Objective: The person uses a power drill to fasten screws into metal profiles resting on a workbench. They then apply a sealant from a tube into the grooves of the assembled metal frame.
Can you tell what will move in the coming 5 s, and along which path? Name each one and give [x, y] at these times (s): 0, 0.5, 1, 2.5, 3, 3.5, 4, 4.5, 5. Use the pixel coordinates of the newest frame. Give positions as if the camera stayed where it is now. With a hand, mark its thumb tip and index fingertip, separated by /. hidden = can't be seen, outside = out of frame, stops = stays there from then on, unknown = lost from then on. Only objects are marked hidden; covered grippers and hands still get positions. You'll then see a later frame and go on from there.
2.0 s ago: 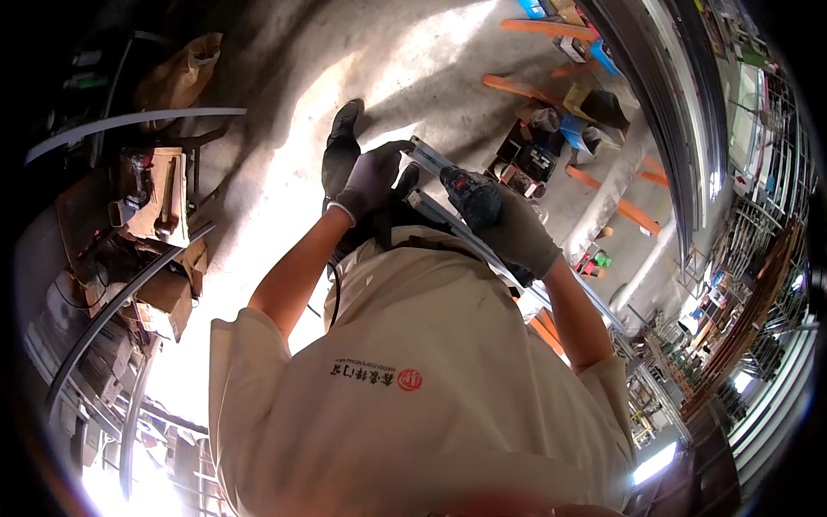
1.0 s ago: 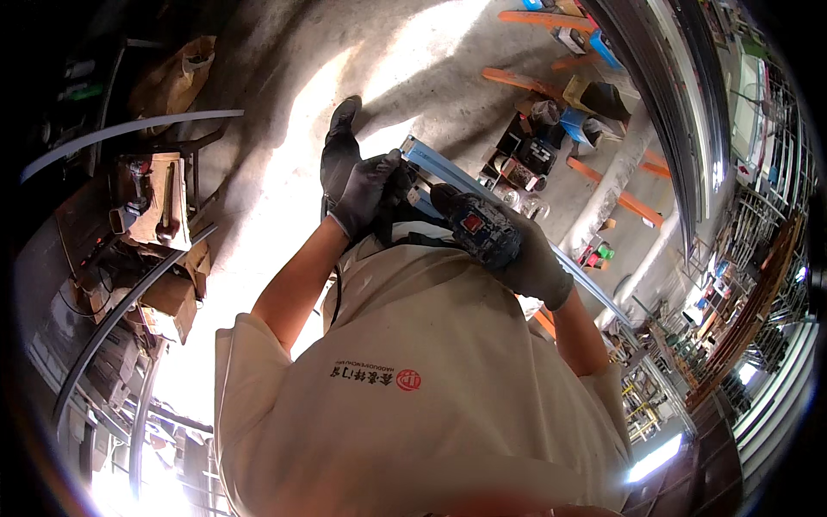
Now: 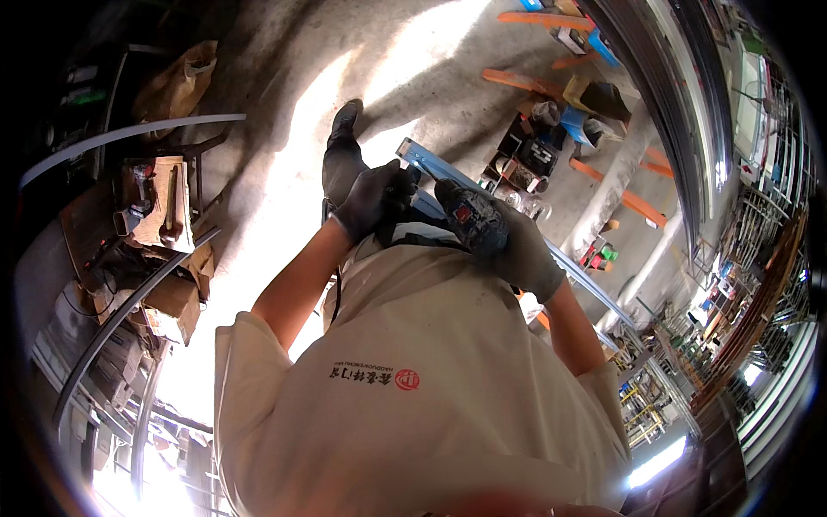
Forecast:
blue cordless drill: [473, 217] [463, 197] [463, 194] [465, 240] [468, 231] [459, 193] [449, 181] [505, 265] [526, 306]
left hand: [398, 165]/[409, 182] [383, 176]/[399, 171] [397, 177]/[407, 177] [391, 167]/[405, 164] [396, 173]/[410, 174] [366, 170]/[379, 167] [375, 172]/[388, 172] [413, 190]/[424, 180] [431, 229]/[446, 236]
right hand: [468, 250]/[476, 201] [459, 217]/[462, 185] [459, 217]/[461, 183] [471, 271]/[463, 214] [468, 260]/[466, 205] [457, 217]/[457, 181] [450, 206]/[450, 174] [502, 291]/[504, 247] [520, 327]/[525, 282]

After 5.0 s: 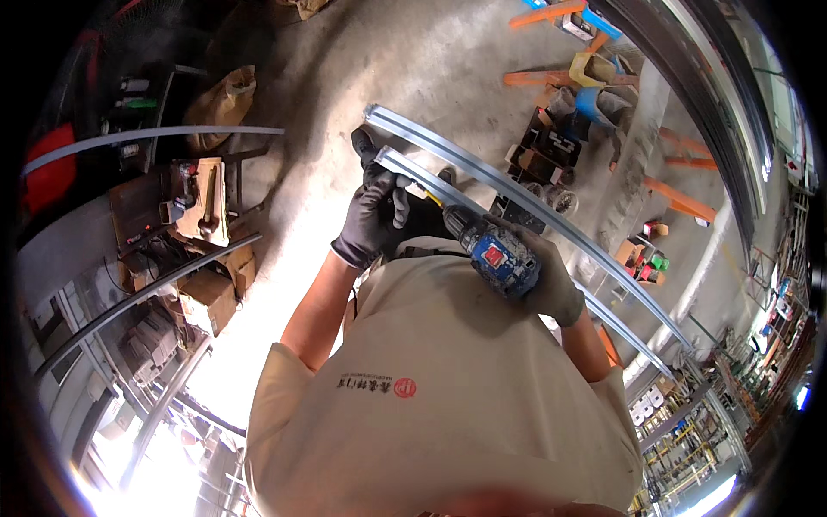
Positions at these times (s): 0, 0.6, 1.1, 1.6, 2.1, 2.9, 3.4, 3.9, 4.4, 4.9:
blue cordless drill: [496, 255] [486, 256] [450, 245] [441, 207] [426, 189] [432, 206] [422, 228] [426, 230] [432, 197] [420, 183]
left hand: [387, 175]/[406, 184] [379, 172]/[398, 175] [372, 179]/[389, 178] [380, 172]/[380, 153] [386, 171]/[390, 155] [363, 176]/[372, 162] [355, 185]/[363, 155] [356, 181]/[368, 153] [369, 202]/[370, 202] [355, 191]/[361, 187]
right hand: [492, 285]/[491, 222] [487, 284]/[478, 219] [462, 275]/[443, 204] [449, 231]/[440, 180] [428, 212]/[426, 173] [435, 235]/[425, 175] [433, 251]/[412, 190] [435, 251]/[416, 190] [437, 220]/[431, 170] [417, 201]/[420, 165]

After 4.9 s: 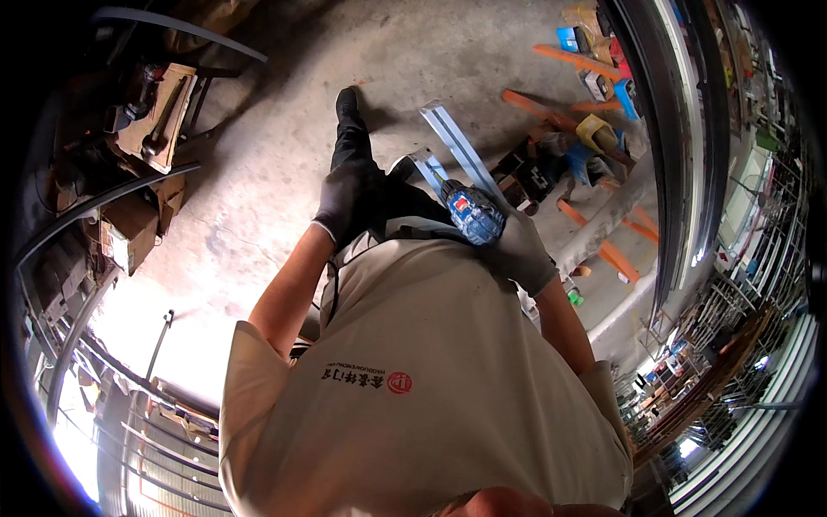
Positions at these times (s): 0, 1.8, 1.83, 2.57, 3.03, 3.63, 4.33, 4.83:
blue cordless drill: [473, 213] [473, 265] [473, 265] [484, 255] [476, 214] [468, 194] [502, 238] [516, 286]
long gray metal profile: [433, 173] [433, 173] [433, 173] [433, 173] [490, 272] [467, 239] [527, 280] [526, 315]
left hand: [369, 175]/[377, 173] [385, 171]/[399, 141] [386, 171]/[399, 141] [397, 178]/[411, 174] [411, 172]/[426, 146] [412, 171]/[428, 147] [422, 163]/[420, 141] [407, 134]/[403, 124]
right hand: [469, 232]/[474, 194] [475, 283]/[478, 223] [475, 283]/[478, 223] [477, 274]/[484, 219] [464, 239]/[478, 197] [467, 210]/[481, 163] [494, 265]/[504, 224] [496, 301]/[535, 276]

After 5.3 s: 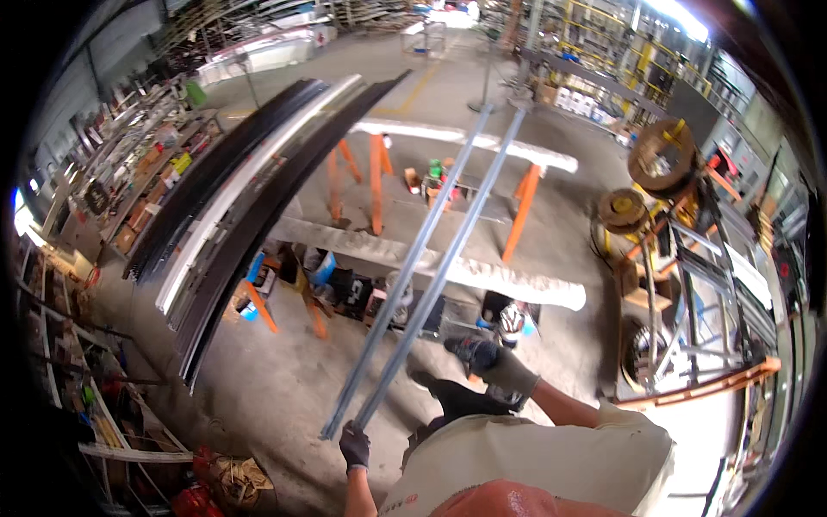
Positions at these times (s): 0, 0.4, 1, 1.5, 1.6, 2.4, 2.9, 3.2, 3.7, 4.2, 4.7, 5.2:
blue cordless drill: [474, 354] [583, 362] [668, 375] [656, 363] [643, 371] [637, 320] [630, 265] [624, 238] [614, 201] [607, 175] [575, 141] [545, 112]
long gray metal profile: [437, 284] [459, 289] [496, 160] stops
left hand: [356, 425]/[355, 421] [378, 438]/[377, 435] [412, 439]/[413, 442] [552, 318]/[550, 311] [571, 291]/[567, 284] [638, 162]/[640, 161] [619, 131]/[617, 126] [600, 114]/[595, 109] [580, 98]/[571, 91] [551, 80]/[552, 79] [522, 67]/[524, 71] [497, 62]/[503, 66]
right hand: [470, 371]/[469, 348] [576, 367]/[571, 360] [664, 380]/[660, 371] [648, 365]/[649, 362] [636, 373]/[638, 373] [634, 320]/[634, 324] [633, 262]/[633, 267] [626, 233]/[627, 239] [612, 201]/[613, 206] [606, 176]/[607, 180] [581, 140]/[582, 145] [544, 112]/[544, 114]

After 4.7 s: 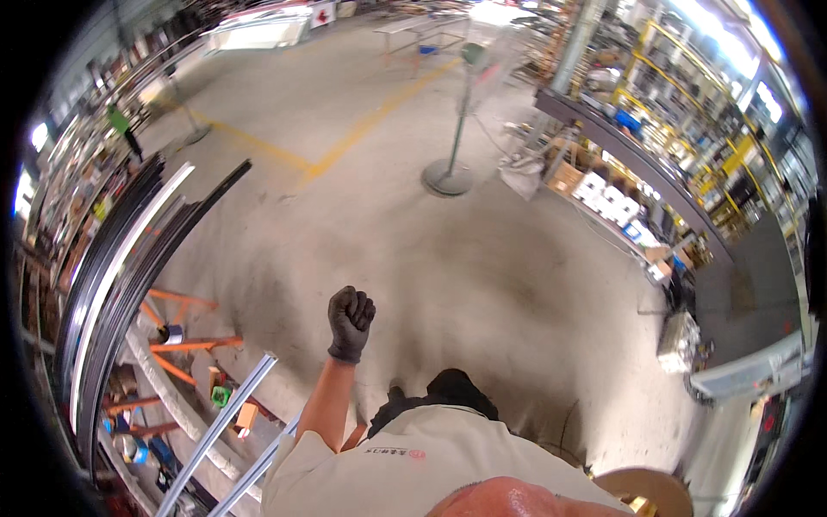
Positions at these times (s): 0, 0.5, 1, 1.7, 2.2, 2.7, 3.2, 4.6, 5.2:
blue cordless drill: [509, 397] [487, 301] [421, 228] [307, 235] [239, 241] [240, 249] [212, 272] [150, 296] [177, 279]
left hand: [349, 293]/[348, 316] [256, 288]/[271, 303] [218, 313]/[238, 321] [195, 368]/[207, 366] [227, 385]/[228, 377] [234, 392]/[238, 393] [235, 393]/[240, 395] [185, 359]/[183, 356] [216, 335]/[214, 334]
right hand: [509, 420]/[512, 419] [484, 304]/[488, 300] [428, 238]/[430, 231] [325, 243]/[327, 239] [242, 244]/[242, 242] [244, 243]/[245, 243] [212, 273]/[214, 268] [155, 291]/[150, 311] [183, 276]/[182, 300]

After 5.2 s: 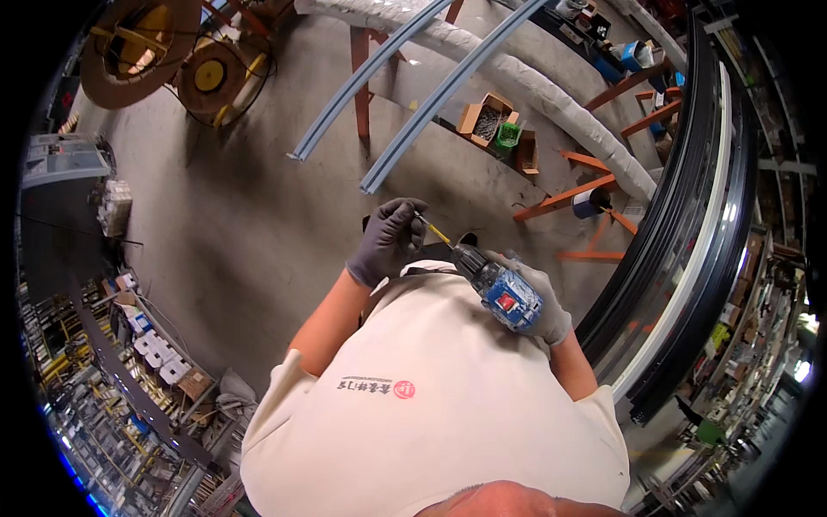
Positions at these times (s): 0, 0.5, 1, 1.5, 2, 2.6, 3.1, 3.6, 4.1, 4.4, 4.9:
blue cordless drill: [503, 292] [414, 239] [415, 166] [400, 167] [393, 171] [394, 164] [387, 178] [388, 172] [390, 171] [393, 164] [388, 174]
left hand: [405, 207]/[420, 208] [340, 189]/[349, 195] [373, 178]/[379, 179] [355, 202]/[364, 203] [358, 212]/[369, 207] [339, 204]/[348, 199] [321, 183]/[335, 185] [317, 180]/[335, 182] [324, 182]/[345, 193] [330, 197]/[344, 200] [331, 206]/[339, 205]
right hand: [490, 300]/[488, 256] [412, 257]/[396, 204] [427, 176]/[403, 149] [404, 181]/[395, 158] [396, 185]/[389, 162] [403, 184]/[388, 152] [402, 194]/[363, 160] [403, 190]/[363, 155] [400, 196]/[368, 158] [400, 184]/[382, 156] [398, 180]/[385, 164]

